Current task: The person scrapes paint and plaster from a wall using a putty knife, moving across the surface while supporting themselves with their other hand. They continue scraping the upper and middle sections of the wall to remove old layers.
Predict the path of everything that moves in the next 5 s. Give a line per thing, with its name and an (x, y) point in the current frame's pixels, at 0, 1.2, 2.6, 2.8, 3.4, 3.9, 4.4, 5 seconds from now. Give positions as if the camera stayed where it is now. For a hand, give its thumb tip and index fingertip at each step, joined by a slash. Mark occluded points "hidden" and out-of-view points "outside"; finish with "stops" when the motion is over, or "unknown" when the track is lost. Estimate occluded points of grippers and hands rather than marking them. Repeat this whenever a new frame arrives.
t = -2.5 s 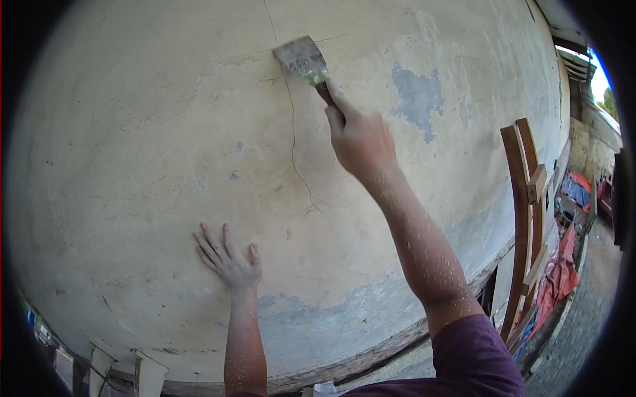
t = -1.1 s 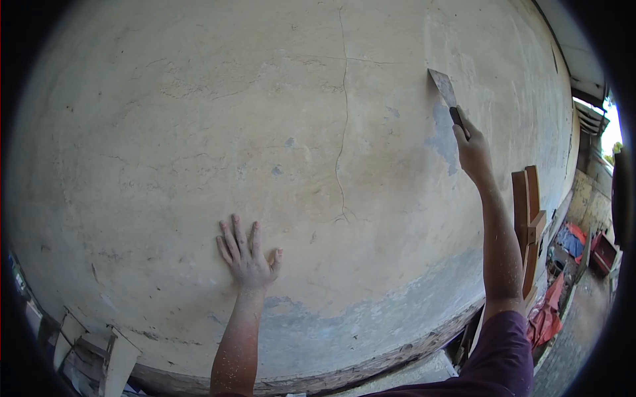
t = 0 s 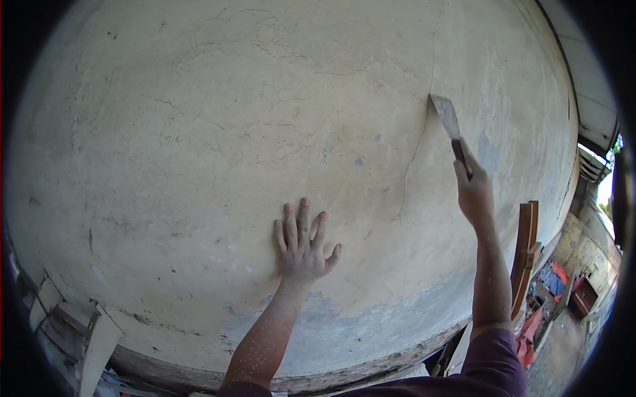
metal putty knife with dark handle: (452, 133) (435, 73) (375, 28) outside (329, 104) (315, 155) (285, 148) (331, 154)
left hand: (339, 242)/(324, 209) (295, 246)/(274, 214) unknown
right hand: (459, 147)/(462, 125) (443, 90)/(446, 69) (388, 42)/(387, 33) (351, 14)/(352, 5) (335, 147)/(340, 110) (321, 208)/(327, 165) (289, 189)/(292, 144) (335, 201)/(339, 159)

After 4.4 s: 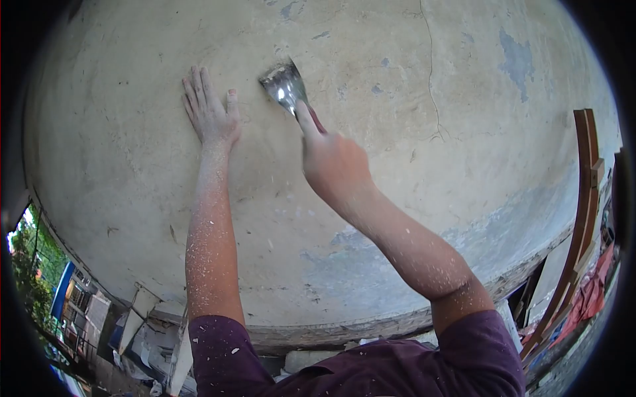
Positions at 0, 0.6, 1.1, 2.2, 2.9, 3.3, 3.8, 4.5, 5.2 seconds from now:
metal putty knife with dark handle: (294, 100) (338, 91) (388, 104) (446, 110) (470, 123) (487, 114) (488, 92) (495, 86) (496, 65)
left hand: (233, 89)/(201, 68) (226, 104)/(196, 84) (226, 105)/(198, 84) (229, 103)/(203, 81) (234, 104)/(202, 81) (236, 106)/(205, 82) (234, 106)/(206, 82) (229, 109)/(200, 86) (290, 90)/(263, 52)
right hand: (309, 131)/(301, 95) (355, 131)/(348, 93) (396, 139)/(395, 101) (451, 137)/(449, 108) (471, 143)/(475, 119) (488, 137)/(491, 115) (493, 125)/(498, 105) (499, 103)/(503, 84) (505, 89)/(505, 69)

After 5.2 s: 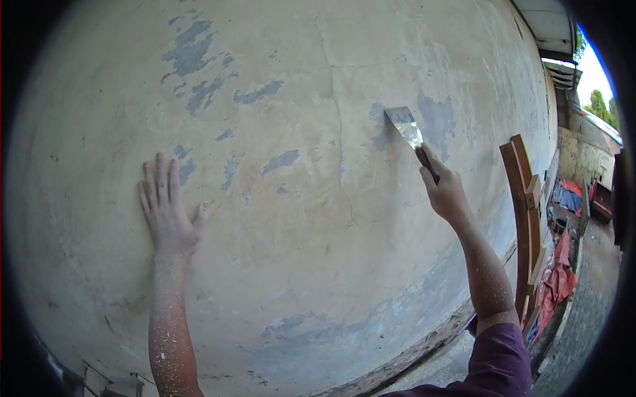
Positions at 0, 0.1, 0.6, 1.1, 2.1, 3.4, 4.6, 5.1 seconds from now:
metal putty knife with dark handle: (412, 138) (403, 83) (452, 123) (473, 107) (448, 9) (479, 77) (420, 79) (340, 145)
left hand: (197, 197)/(169, 157) (229, 167)/(201, 122) unknown
right hand: (422, 162)/(423, 139) (414, 110)/(414, 89) (459, 137)/(458, 118) (477, 115)/(476, 102) (454, 20)/(450, 12) (484, 93)/(483, 82) (410, 89)/(409, 75) (355, 192)/(353, 162)

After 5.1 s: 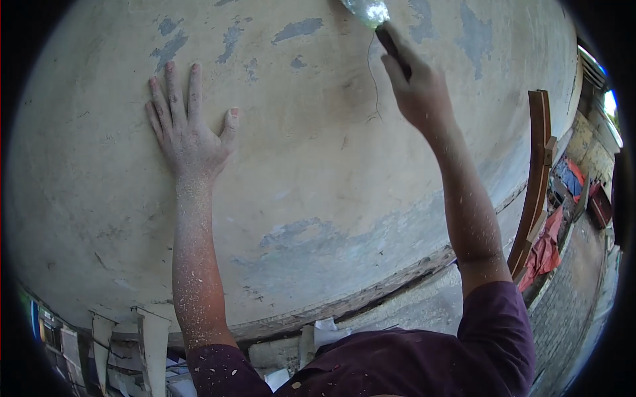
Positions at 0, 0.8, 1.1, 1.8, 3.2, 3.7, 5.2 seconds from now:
metal putty knife with dark handle: (376, 20) (238, 107) (195, 94) (114, 96) (107, 61) hidden hidden
left hand: (229, 106)/(195, 62) (179, 151)/(127, 141) (199, 198)/(176, 176) (114, 131)/(132, 159) (112, 79)/(104, 67) outside unknown
right hand: (389, 76)/(389, 41) (263, 157)/(248, 117) (227, 156)/(218, 110) (232, 93)/(244, 43) (280, 73)/(281, 30) outside outside

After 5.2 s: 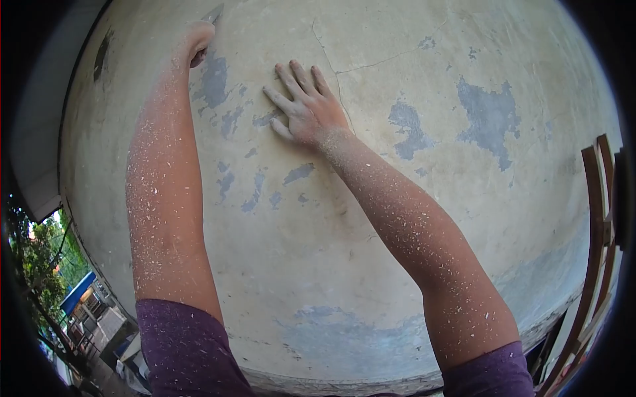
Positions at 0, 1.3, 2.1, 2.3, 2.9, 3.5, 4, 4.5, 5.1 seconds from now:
metal putty knife with dark handle: (208, 30) (165, 159) (190, 218) (176, 209) (147, 188) (155, 181) (175, 192) (201, 205) (254, 304)
left hand: (215, 37)/(208, 54) (167, 168)/(163, 176) (195, 237)/(191, 222) (171, 145)/(168, 135) (156, 204)/(153, 195) (160, 190)/(158, 185) (169, 155)/(169, 152) (207, 224)/(201, 211) (256, 315)/(248, 303)
right hand: (273, 115)/(268, 83) (293, 115)/(295, 79) (250, 135)/(252, 96) (203, 135)/(202, 103) unknown

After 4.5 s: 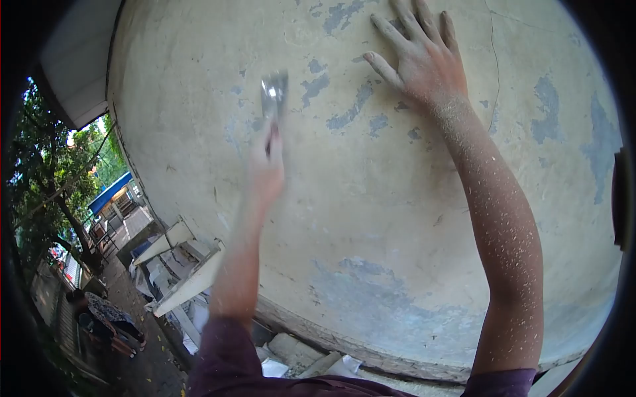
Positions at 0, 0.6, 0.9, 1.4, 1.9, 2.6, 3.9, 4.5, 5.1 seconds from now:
metal putty knife with dark handle: (273, 107) (300, 241) (235, 57) (204, 127) (213, 142) (198, 110) (198, 145) (197, 129) (195, 137)
left hand: (276, 133)/(271, 115) (299, 254)/(294, 238) (240, 80)/(237, 66) (209, 144)/(206, 134) (214, 152)/(212, 139) (200, 131)/(199, 124) (203, 163)/(201, 153) (199, 147)/(198, 134) (200, 151)/(200, 140)

